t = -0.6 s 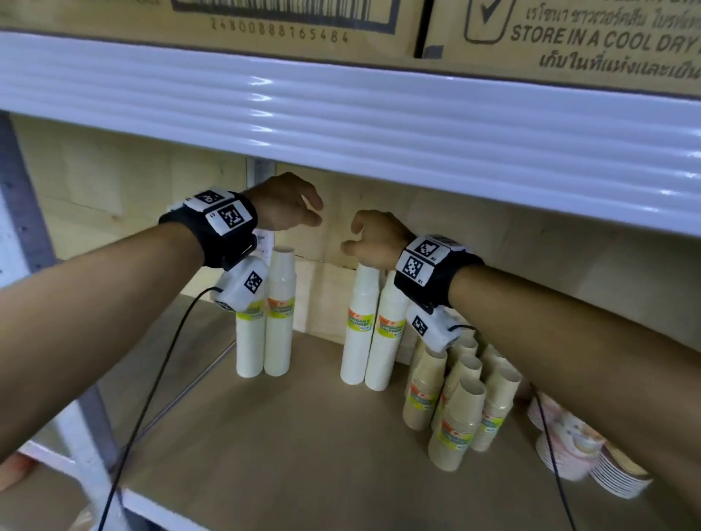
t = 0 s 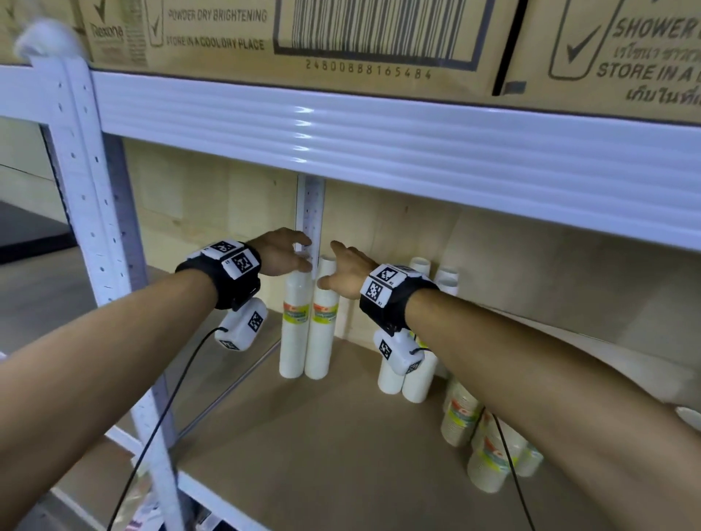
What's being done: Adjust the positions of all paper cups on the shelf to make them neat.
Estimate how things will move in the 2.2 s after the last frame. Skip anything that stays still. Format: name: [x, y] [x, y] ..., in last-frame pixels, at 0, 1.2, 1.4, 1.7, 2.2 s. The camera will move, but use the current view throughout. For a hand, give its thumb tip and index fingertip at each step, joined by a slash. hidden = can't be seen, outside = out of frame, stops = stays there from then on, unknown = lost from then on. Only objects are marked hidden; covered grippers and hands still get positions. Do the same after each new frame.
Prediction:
tall stack of white paper cups: [295, 317] [339, 350] [366, 355] [392, 353] [399, 353]
tall stack of white paper cups: [323, 319] [369, 357] [397, 363] [422, 364] [429, 363]
left hand: [314, 265]/[309, 241] [355, 295]/[361, 277] [380, 302]/[389, 283] [405, 303]/[413, 284] [411, 306]/[422, 289]
right hand: [319, 280]/[331, 247] [363, 305]/[381, 285] [395, 309]/[411, 289] [422, 313]/[435, 288] [429, 310]/[441, 281]

